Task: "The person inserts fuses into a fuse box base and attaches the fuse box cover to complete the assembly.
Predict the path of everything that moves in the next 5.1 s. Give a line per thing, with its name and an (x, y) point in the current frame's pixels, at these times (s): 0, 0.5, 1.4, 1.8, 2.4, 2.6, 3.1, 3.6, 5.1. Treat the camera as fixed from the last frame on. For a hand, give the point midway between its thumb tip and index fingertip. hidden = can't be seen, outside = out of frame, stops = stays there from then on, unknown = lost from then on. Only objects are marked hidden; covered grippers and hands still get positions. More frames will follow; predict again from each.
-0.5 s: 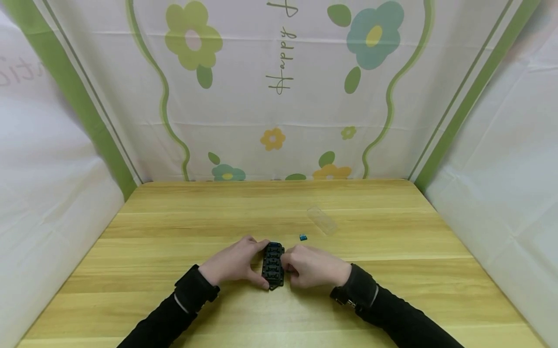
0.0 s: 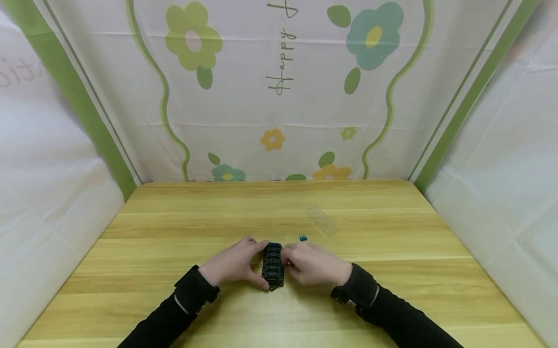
teal blade fuse: hidden (286, 258) (286, 253) (286, 249) (286, 246) (284, 244) (277, 241) (276, 239) (273, 246)
right hand: (289, 270) (289, 263) (288, 256) (287, 251) (286, 247) (284, 246) (278, 244) (276, 241) (273, 250)

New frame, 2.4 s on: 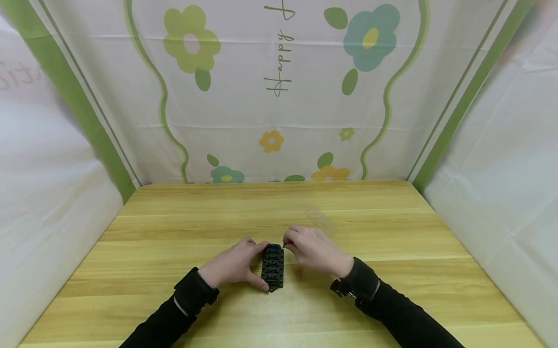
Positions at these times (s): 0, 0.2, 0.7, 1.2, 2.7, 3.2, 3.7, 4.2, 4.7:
teal blade fuse: (284, 246) (283, 245) (276, 242) (274, 240) (272, 247) (272, 249) hidden hidden hidden
right hand: (285, 248) (283, 246) (276, 245) (274, 242) (272, 251) stops

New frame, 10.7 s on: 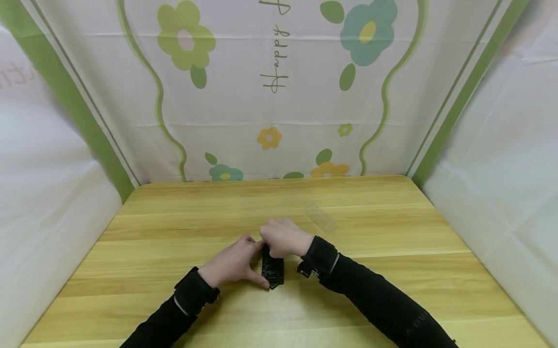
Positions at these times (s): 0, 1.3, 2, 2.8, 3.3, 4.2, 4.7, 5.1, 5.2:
right hand: (273, 244) (278, 246) (275, 248) (274, 247) (272, 249) (288, 247) (296, 252) (294, 261) (294, 263)

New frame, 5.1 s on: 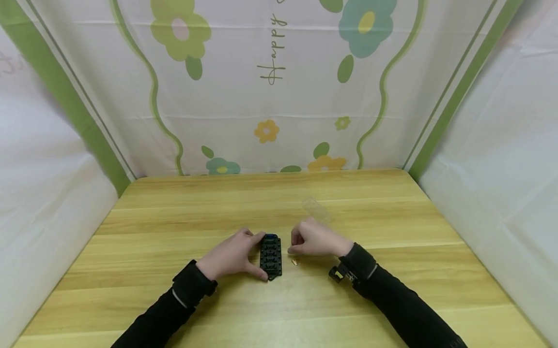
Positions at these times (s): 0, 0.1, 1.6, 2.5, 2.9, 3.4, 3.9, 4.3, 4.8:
orange blade fuse: (295, 261) (295, 261) hidden hidden hidden hidden (292, 244) stops

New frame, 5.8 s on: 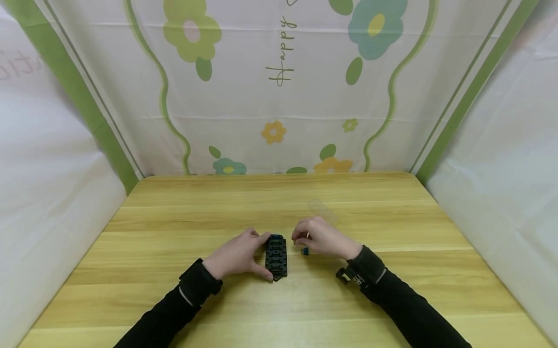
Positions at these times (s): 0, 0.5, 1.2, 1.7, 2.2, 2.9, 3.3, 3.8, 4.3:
orange blade fuse: (294, 243) (291, 242) (287, 239) (277, 241) (274, 245) (274, 246) (273, 246) hidden hidden
right hand: (294, 245) (291, 245) (286, 239) (277, 244) (273, 248) stops

